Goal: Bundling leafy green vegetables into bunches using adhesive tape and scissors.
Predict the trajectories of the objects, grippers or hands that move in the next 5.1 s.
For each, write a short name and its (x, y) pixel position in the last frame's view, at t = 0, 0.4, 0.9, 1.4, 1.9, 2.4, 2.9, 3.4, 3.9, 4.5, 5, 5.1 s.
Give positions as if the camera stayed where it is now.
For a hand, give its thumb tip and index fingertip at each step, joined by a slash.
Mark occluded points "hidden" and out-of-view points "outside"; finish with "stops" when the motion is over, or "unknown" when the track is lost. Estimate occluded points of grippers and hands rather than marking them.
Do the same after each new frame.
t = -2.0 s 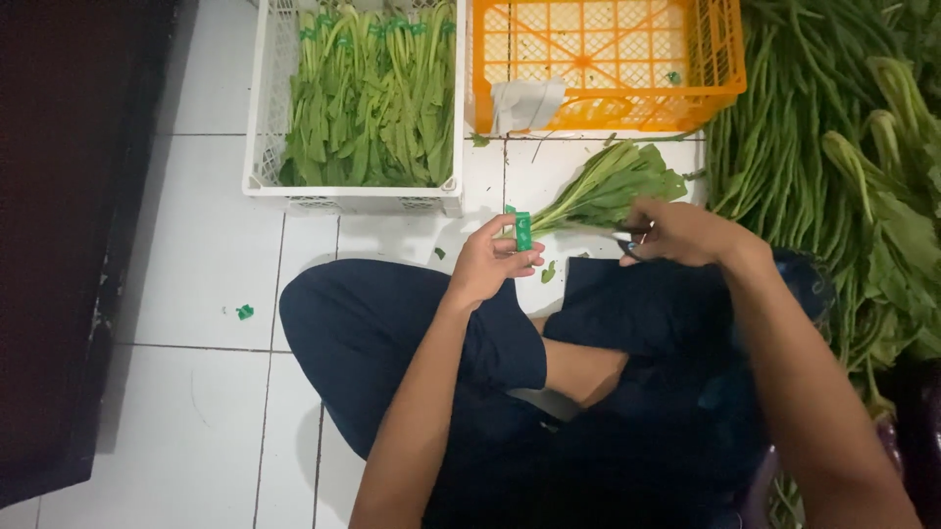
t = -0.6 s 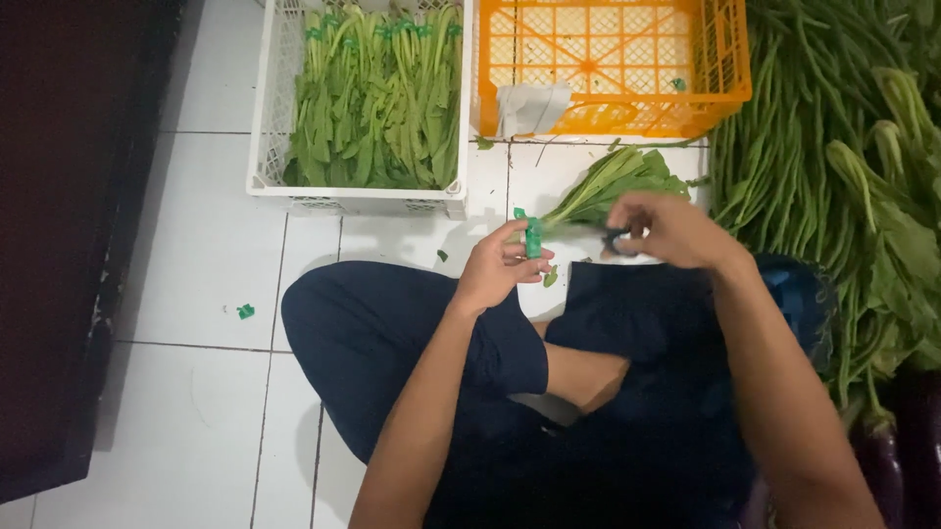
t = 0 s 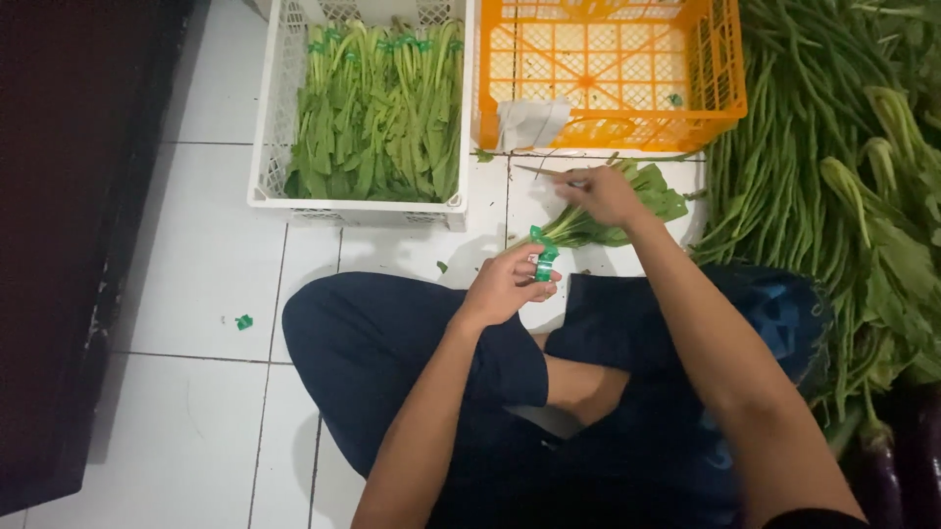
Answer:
green tape roll: (543, 267) (546, 271) (548, 270) (542, 284) (509, 201) (499, 205) stops
blue and black scissors: (562, 176) (548, 202) stops
bunch of leafy greens: (612, 210) (612, 210) (612, 210) (612, 210) (612, 210) (591, 221) (585, 247) (556, 273) (551, 270) stops
strip of green tape: (541, 238) (544, 239) (559, 237) (589, 219) (628, 208) (609, 227) (610, 246) (550, 250) (550, 208) (535, 212) stops
left hand: (553, 289)/(546, 250) (556, 293)/(549, 254) (552, 292)/(548, 254) (543, 298)/(556, 263) (508, 228)/(521, 196) (500, 260)/(499, 236) (519, 220)/(509, 191) (497, 207)/(498, 190) (531, 224)/(504, 195) (530, 218)/(507, 194) (526, 222)/(509, 194) (519, 224)/(511, 196)
right hand: (559, 192)/(555, 182) (548, 237)/(540, 229) (571, 229)/(571, 226) (622, 206)/(622, 199) (667, 214)/(668, 214) (632, 226)/(631, 211) (646, 219)/(646, 212) (566, 234)/(589, 226) (568, 210)/(590, 200) (548, 227)/(564, 220) stops

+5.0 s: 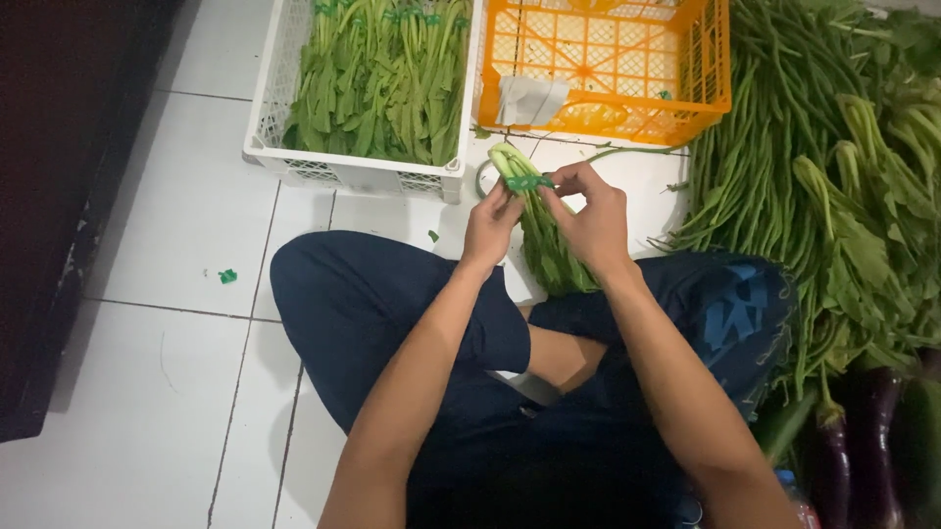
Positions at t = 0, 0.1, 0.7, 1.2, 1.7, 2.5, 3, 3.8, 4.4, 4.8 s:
strip of green tape: (529, 182) (527, 181) (526, 177) (527, 180) (533, 178) (535, 180) (536, 181) (540, 197) stops
left hand: (520, 196)/(505, 170) (514, 197)/(507, 173) (504, 184)/(509, 174) (506, 187)/(509, 176) (507, 188)/(511, 178) (512, 189)/(513, 178) (511, 190)/(515, 180) (512, 200)/(525, 183) stops

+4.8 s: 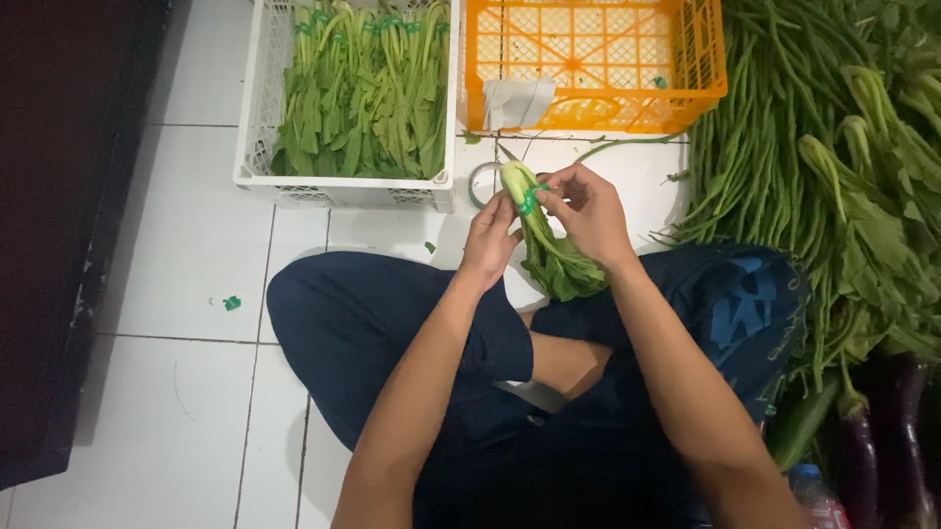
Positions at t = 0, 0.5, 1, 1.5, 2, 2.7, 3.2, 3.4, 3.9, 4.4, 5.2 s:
right hand: (534, 196)/(547, 189) (536, 195)/(550, 193) (536, 198)/(548, 191) (540, 196)/(545, 191) (541, 198)/(547, 188) (540, 194)/(555, 170) (535, 196)/(556, 169) (538, 201)/(550, 189) (552, 211)/(531, 189) (524, 218)/(526, 189) (526, 201)/(531, 187)

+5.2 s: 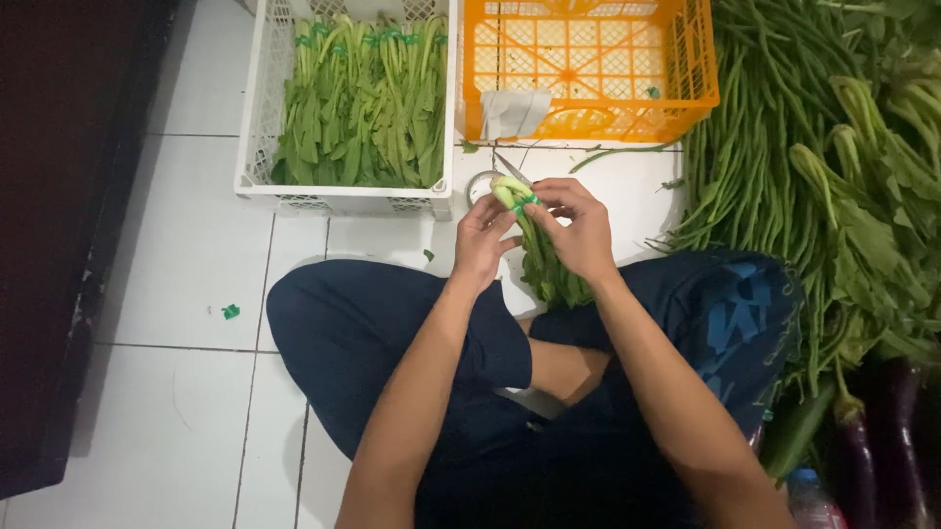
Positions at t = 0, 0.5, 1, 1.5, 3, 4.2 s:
bunch of leafy greens: (541, 245) (543, 245) (546, 245) (549, 247) (538, 238) (524, 233)
strip of green tape: (523, 204) (528, 207) (530, 206) (540, 210) (524, 211) (500, 197)
left hand: (514, 211)/(509, 194) (520, 214)/(513, 195) (523, 214)/(513, 196) (531, 220)/(521, 209) (504, 206)/(506, 189) (498, 198)/(501, 189)
right hand: (525, 207)/(529, 194) (533, 208)/(532, 198) (541, 210)/(539, 173) (534, 222)/(535, 177) (517, 239)/(535, 182) (511, 218)/(522, 193)

